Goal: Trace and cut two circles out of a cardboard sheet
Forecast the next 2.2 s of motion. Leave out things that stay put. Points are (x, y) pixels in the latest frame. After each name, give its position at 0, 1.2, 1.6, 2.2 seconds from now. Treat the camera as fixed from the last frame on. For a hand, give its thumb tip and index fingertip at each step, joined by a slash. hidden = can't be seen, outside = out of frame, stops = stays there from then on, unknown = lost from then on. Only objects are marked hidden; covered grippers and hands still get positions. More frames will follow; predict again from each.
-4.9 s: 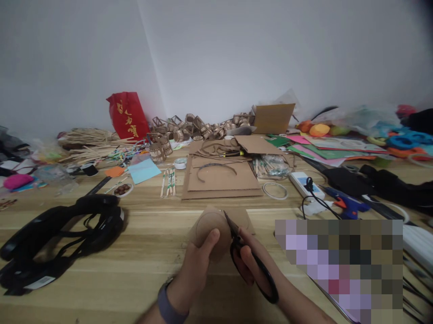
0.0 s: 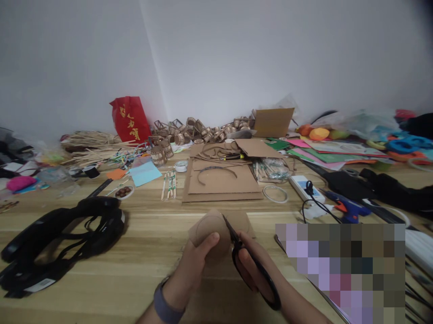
rounded cardboard piece with traced circle: (212, 235) (210, 252) stops
left hand: (219, 231)/(218, 223) (220, 236)/(216, 239) (224, 241)/(219, 241) (224, 240)/(219, 241)
right hand: (239, 249)/(224, 244) (223, 259)/(220, 240) (227, 257)/(218, 239) (227, 260)/(218, 240)

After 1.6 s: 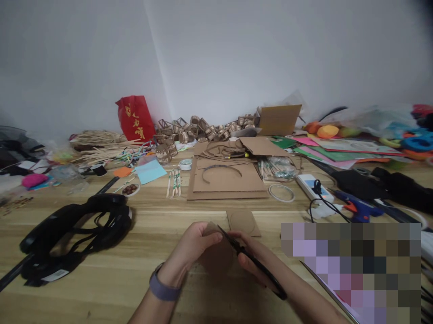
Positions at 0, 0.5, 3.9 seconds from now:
rounded cardboard piece with traced circle: (216, 250) (215, 250) (218, 233)
left hand: (230, 238)/(225, 239) (230, 237)/(225, 239) (225, 226)/(226, 217)
right hand: (233, 254)/(224, 236) (233, 257)/(224, 238) (244, 244)/(230, 225)

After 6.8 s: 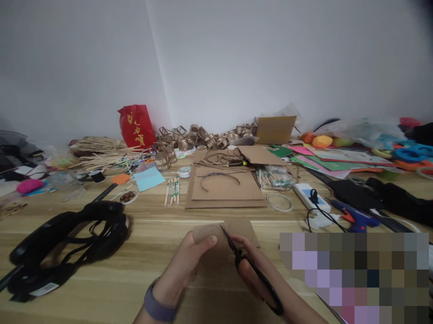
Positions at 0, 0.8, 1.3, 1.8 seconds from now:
left hand: (222, 237)/(222, 229) (223, 240)/(223, 234) (224, 242)/(225, 235) (225, 243)/(227, 237)

